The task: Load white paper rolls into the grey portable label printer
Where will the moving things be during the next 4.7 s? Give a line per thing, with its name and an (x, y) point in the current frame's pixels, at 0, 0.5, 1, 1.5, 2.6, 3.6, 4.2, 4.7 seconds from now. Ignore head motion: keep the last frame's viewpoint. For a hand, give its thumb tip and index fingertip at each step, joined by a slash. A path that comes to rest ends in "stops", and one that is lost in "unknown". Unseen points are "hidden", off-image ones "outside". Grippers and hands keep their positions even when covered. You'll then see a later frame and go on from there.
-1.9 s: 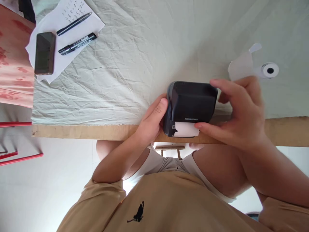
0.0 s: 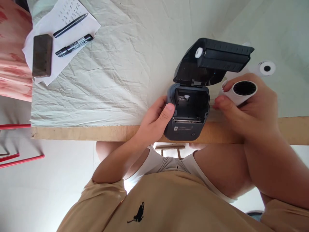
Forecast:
white paper roll with wide black core: (237, 92) (218, 92) stops
white paper roll with narrow core: (259, 71) (259, 71) (252, 75) (245, 78) hidden (189, 111) hidden hidden
left hand: (180, 101)/(180, 108) (181, 100)/(178, 108) (180, 101)/(179, 108) (180, 101)/(178, 108) (183, 107)/(179, 104) (187, 130)/(167, 80) (186, 134)/(168, 81) (190, 133)/(179, 98)
right hand: (208, 98)/(218, 94) (202, 101)/(209, 82) (224, 87)/(239, 67) (228, 89)/(239, 64) unknown

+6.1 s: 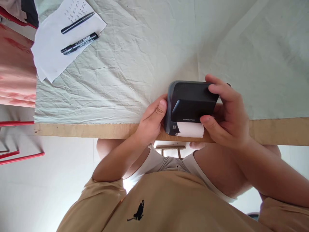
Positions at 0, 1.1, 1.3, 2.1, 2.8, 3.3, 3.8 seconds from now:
white paper roll with wide black core: (222, 89) (222, 89) (222, 89) (222, 89) (222, 89) (219, 99) (239, 105)
white paper roll with narrow core: hidden (188, 105) (189, 108) (288, 69) (244, 75) stops
left hand: (170, 92)/(182, 104) (181, 105)/(181, 105) (184, 108)/(182, 105) (180, 94)/(180, 91) (182, 95)/(182, 92) stops
right hand: (197, 118)/(200, 87) (208, 96)/(198, 104) (199, 100)/(197, 107) (246, 69)/(259, 71) (238, 96)/(243, 74) (211, 110)/(206, 91) (213, 109)/(218, 95)

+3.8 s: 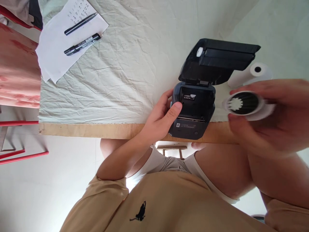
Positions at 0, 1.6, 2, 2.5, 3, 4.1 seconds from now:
white paper roll with wide black core: (245, 106) hidden hidden hidden hidden (196, 105)
left hand: (186, 97)/(183, 91) (192, 130)/(174, 82) (195, 118)/(184, 95) (172, 100)/(187, 93) (172, 95)/(185, 102) (183, 101)/(183, 106)

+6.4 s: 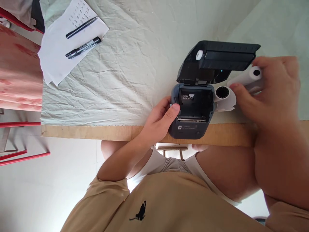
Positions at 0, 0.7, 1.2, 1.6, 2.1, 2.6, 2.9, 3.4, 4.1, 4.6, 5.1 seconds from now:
white paper roll with narrow core: (247, 79) (222, 93) (201, 105) (194, 108) (194, 112) (194, 113) hidden hidden hidden hidden (193, 109)
left hand: (183, 100)/(183, 107) (183, 101)/(184, 106) (192, 112)/(188, 98) (189, 110)/(188, 99) (196, 129)/(182, 97) (196, 135)/(177, 85) (193, 136)/(181, 91) (194, 125)/(187, 101) (182, 99)/(182, 104) (175, 94)/(184, 101) (184, 101)/(185, 100)

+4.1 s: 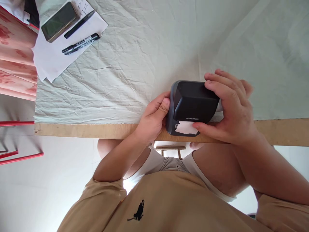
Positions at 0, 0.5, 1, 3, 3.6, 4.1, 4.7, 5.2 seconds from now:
white paper roll with wide black core: (220, 87) (220, 87) (220, 87) (220, 87) (220, 96) (202, 108) (191, 107) (193, 111)
white paper roll with narrow core: hidden hidden (192, 106) (251, 74) stops
left hand: (182, 96)/(181, 102) (175, 91)/(183, 99) (183, 98)/(184, 98) (185, 97)/(185, 99) (186, 96)/(184, 99) (188, 98)/(186, 99) (192, 111)/(184, 95) (191, 128)/(173, 82)
right hand: (189, 119)/(198, 83) (189, 113)/(201, 96) (214, 89)/(204, 88) (216, 101)/(217, 80) (211, 99)/(205, 86) (203, 108)/(203, 108) (191, 112)/(190, 119) (212, 104)/(215, 86)

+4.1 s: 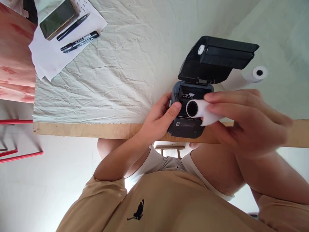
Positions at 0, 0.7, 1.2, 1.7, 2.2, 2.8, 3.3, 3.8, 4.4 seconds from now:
white paper roll with wide black core: (203, 109) (191, 108) (193, 111) (192, 119) hidden hidden hidden (192, 113) (198, 109)
left hand: (188, 98)/(186, 99) (192, 111)/(184, 95) (191, 128)/(173, 81) (195, 135)/(173, 79) (189, 116)/(179, 89) (171, 96)/(180, 87) (180, 93)/(179, 105) (189, 111)/(184, 103) (199, 113)/(188, 104)
right hand: (204, 108)/(203, 109) (191, 113)/(190, 119) (212, 104)/(216, 87) (219, 103)/(210, 76) (190, 114)/(191, 85) (192, 117)/(195, 82) (190, 122)/(200, 78) (209, 117)/(220, 83) (204, 99)/(194, 99)

